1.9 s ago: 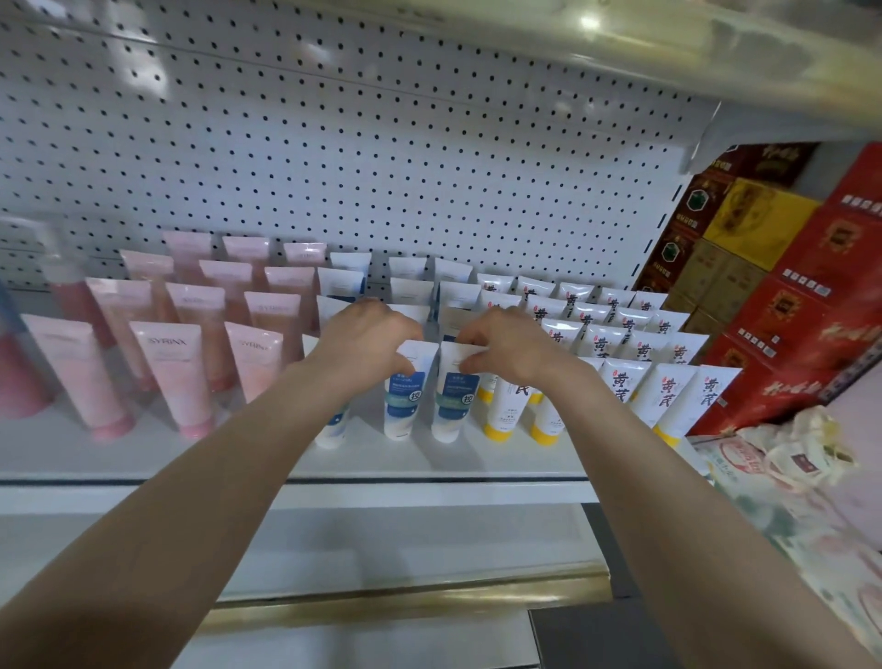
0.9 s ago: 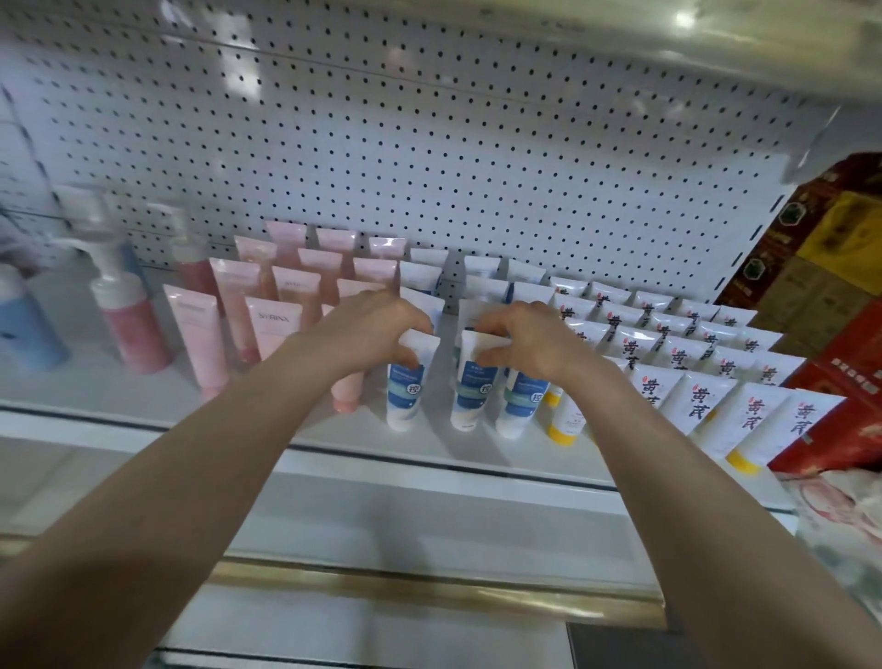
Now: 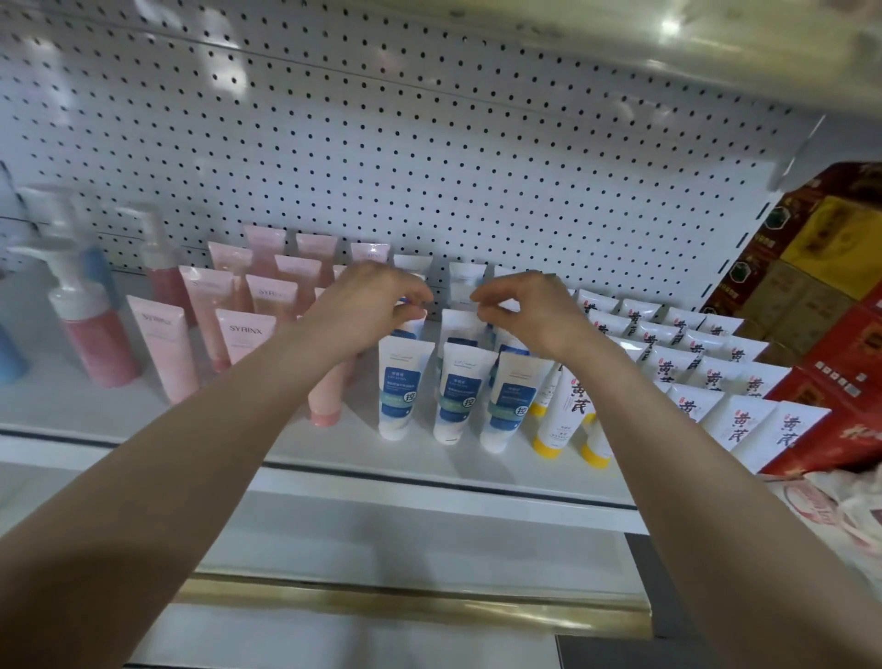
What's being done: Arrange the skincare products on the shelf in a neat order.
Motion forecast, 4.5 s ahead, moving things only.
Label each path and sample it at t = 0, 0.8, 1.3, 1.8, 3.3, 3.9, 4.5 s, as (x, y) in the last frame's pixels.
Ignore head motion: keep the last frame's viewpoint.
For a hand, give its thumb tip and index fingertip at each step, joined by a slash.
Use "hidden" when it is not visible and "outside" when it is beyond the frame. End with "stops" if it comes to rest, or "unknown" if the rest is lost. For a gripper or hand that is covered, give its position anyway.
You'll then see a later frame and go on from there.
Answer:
left hand: (419, 308)/(428, 296) (419, 315)/(423, 311) (449, 302)/(447, 295) (473, 325)/(456, 313) (474, 297)/(464, 287) (427, 279)/(427, 266) (413, 285)/(407, 280)
right hand: (482, 310)/(474, 299) (455, 328)/(455, 322) (490, 291)/(486, 286) (516, 331)/(511, 325) (518, 304)/(514, 299) (466, 288)/(462, 278) (465, 295)/(470, 295)

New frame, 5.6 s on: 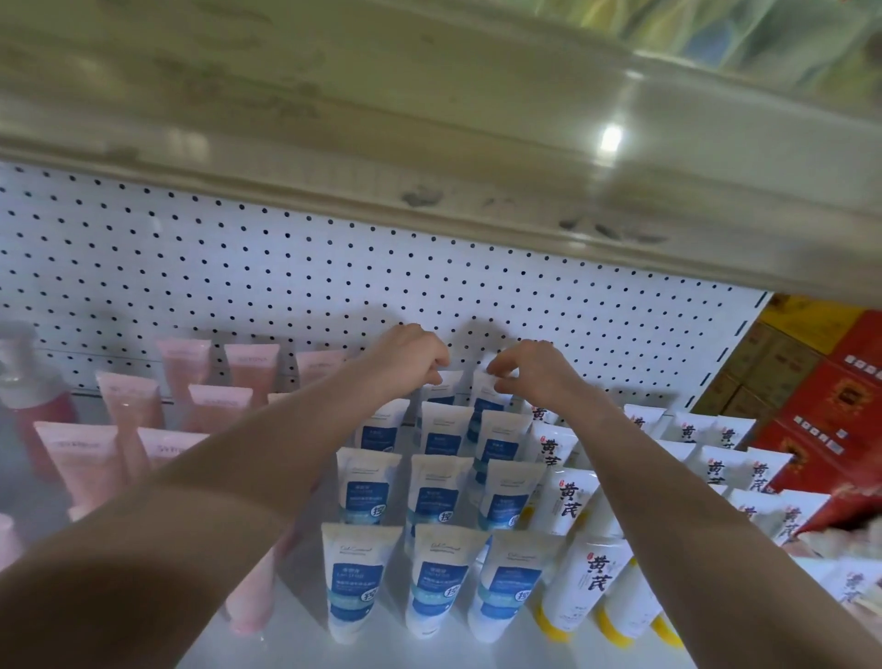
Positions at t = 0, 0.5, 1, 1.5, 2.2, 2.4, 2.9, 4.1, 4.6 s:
white tube with blue label: (369, 378) (369, 378) (369, 378) (369, 378) (379, 383) (388, 385) (393, 383) (403, 383) hidden
left hand: (436, 372)/(430, 374) (444, 372)/(430, 383) (450, 374)/(436, 378) (398, 354)/(407, 339) (372, 381)/(360, 371) (388, 375)/(381, 375) (393, 373)/(396, 364) (391, 400)/(395, 382) (271, 420)/(280, 413)
right hand: (500, 384)/(490, 371) (503, 376)/(492, 373) (510, 378)/(496, 375) (465, 366)/(457, 360) (440, 379)/(431, 378) (442, 380)/(432, 377) (441, 375)/(430, 364) (427, 396)/(422, 390) (298, 416)/(294, 402)

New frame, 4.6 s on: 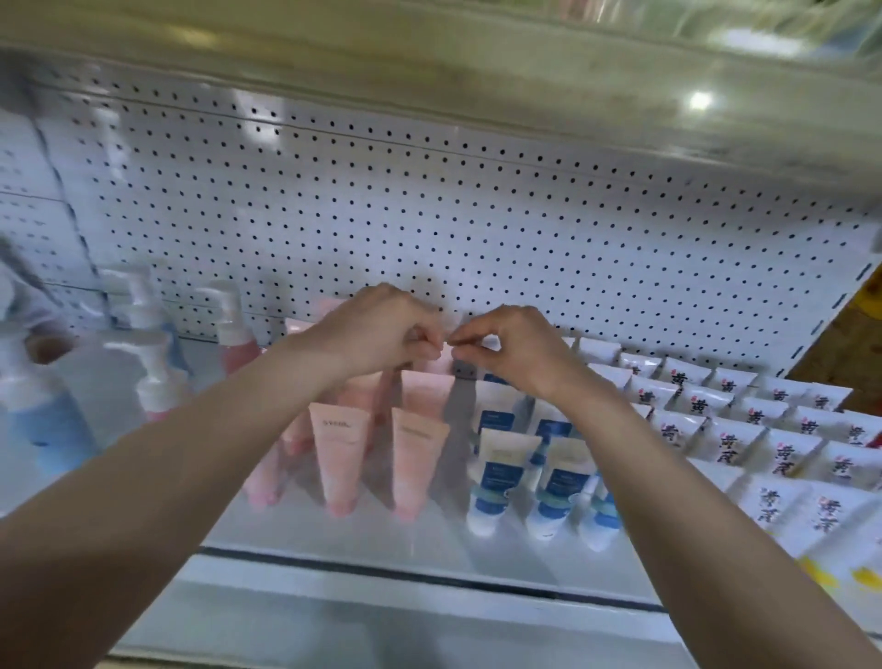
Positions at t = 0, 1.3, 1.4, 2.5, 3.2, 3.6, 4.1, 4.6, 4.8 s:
pink tube: (263, 479) (263, 479) (263, 479) (256, 454) (273, 451) stops
left hand: (435, 353)/(440, 348) (356, 434)/(336, 425) (356, 434)/(332, 423) (268, 429)/(236, 417) (281, 355)/(299, 354) (289, 367)/(303, 355) (297, 370)/(296, 370) (302, 369)/(305, 366) (308, 364)/(320, 354)
right hand: (454, 350)/(448, 341) (416, 432)/(411, 419) (416, 432)/(410, 421) (344, 431)/(361, 408) (369, 344)/(359, 334) (357, 373)/(352, 359) (376, 370)/(366, 365) (377, 371)/(367, 365) (407, 353)/(396, 348)

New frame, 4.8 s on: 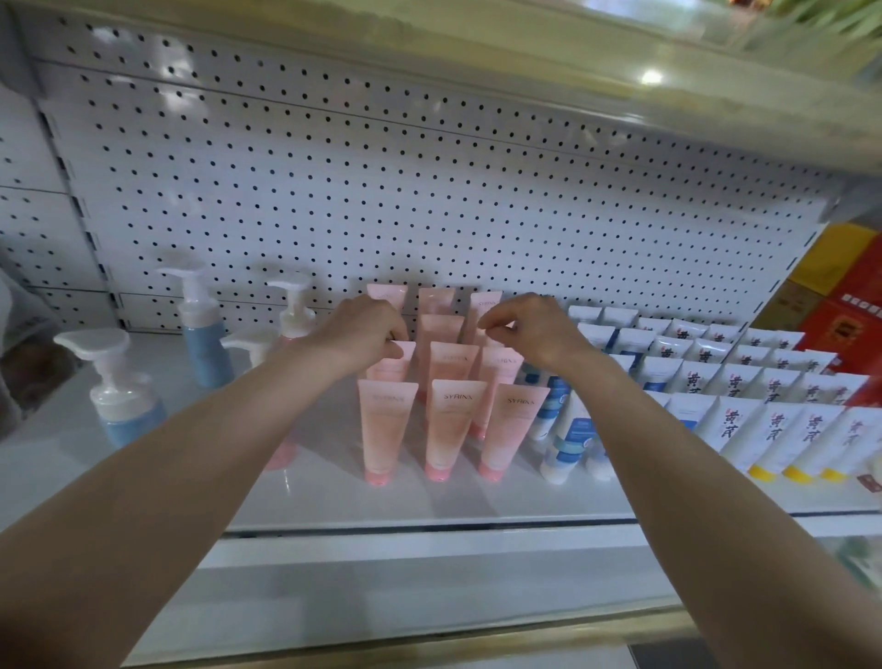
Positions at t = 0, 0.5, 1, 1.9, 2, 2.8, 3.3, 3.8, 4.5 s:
pink tube: (498, 370) (513, 364) stops
pink tube: (377, 319) (377, 319) (377, 319) (377, 319) (377, 319) (377, 319) (377, 319) (385, 330) (393, 331)
pink tube: (440, 330) hidden hidden (449, 331) (449, 332) (458, 334) (453, 332) stops
left hand: (401, 348)/(407, 339) (453, 358)/(444, 353) (460, 358)/(461, 349) (442, 327)/(440, 327) (441, 329)/(433, 325) (459, 325)/(463, 318) (408, 312)/(408, 305) (377, 323)/(388, 313) (391, 324)/(395, 326)
right hand: (494, 330)/(480, 327) (505, 357)/(497, 351) (516, 360)/(505, 352) (505, 330)/(494, 328) (504, 331)/(494, 329) (513, 332)/(502, 328) (451, 317)/(445, 309) (453, 331)/(467, 330) (450, 329)/(459, 333)

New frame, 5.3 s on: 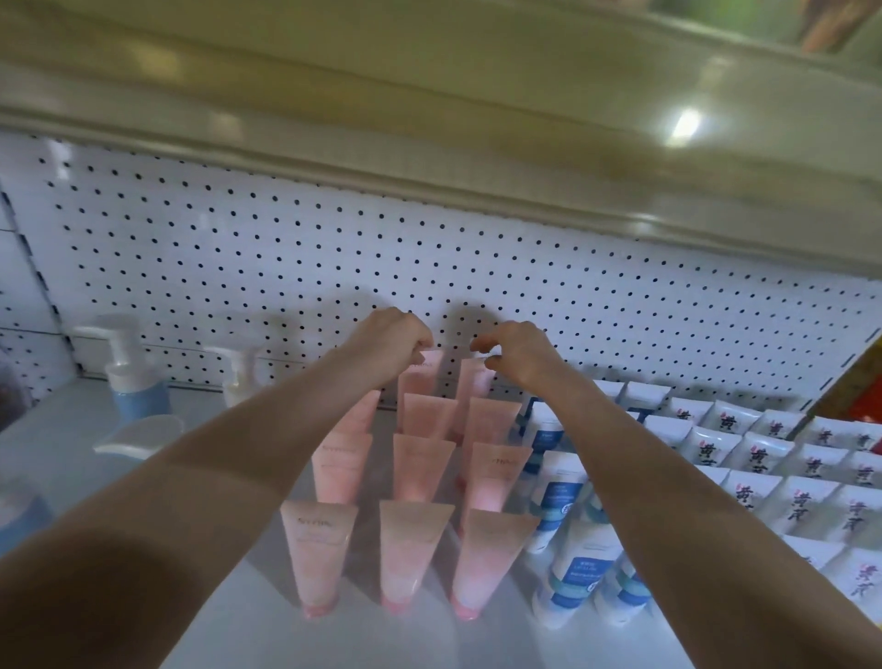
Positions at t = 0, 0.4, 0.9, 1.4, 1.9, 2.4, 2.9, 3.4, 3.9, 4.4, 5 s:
pink tube: (474, 378) (481, 380) (486, 382) (486, 382) hidden hidden hidden hidden hidden hidden (495, 376)
left hand: (412, 356)/(410, 359) (417, 361)/(412, 356) (427, 369)/(433, 367) (426, 365)/(441, 360) (366, 356)/(376, 342) (363, 359)/(372, 360) (355, 363)/(373, 356) (351, 354)/(370, 344) (355, 377)/(376, 382) (277, 544)/(312, 531) outside
right hand: (494, 357)/(475, 343) (494, 366)/(483, 365) (499, 372)/(486, 371) (496, 371)/(484, 367) (436, 366)/(431, 361) (440, 367)/(431, 372) (434, 361)/(423, 355) (442, 359)/(428, 352) (465, 399)/(447, 390) (409, 524)/(387, 512) (145, 664)/(202, 567)

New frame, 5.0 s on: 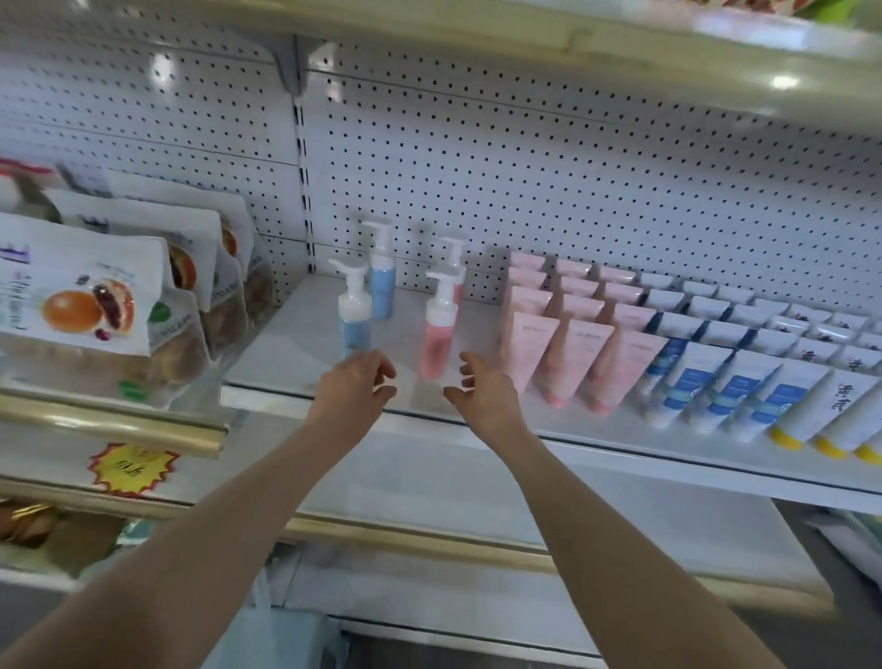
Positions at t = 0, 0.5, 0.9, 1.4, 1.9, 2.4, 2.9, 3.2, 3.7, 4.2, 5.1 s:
blue pump bottle: (354, 313) (354, 313) (355, 318) (361, 318) (364, 315) (361, 329) stops
left hand: (392, 388)/(388, 375) (337, 372)/(320, 336) (359, 363)/(339, 334) (366, 362)/(341, 339) (363, 361)/(334, 343) (406, 264)/(410, 257) (440, 239)/(442, 229) (439, 242)/(439, 245) (440, 238)/(440, 242) (431, 219)/(448, 203) (361, 364)/(334, 323)
right hand: (446, 390)/(461, 354) (434, 366)/(451, 337) (417, 362)/(439, 348) (413, 367)/(438, 358) (434, 369)/(458, 340) (481, 265)/(477, 246) (461, 251)/(471, 229) (454, 257)/(456, 241) (457, 252)/(457, 239) (473, 218)/(474, 209) (408, 372)/(448, 352)

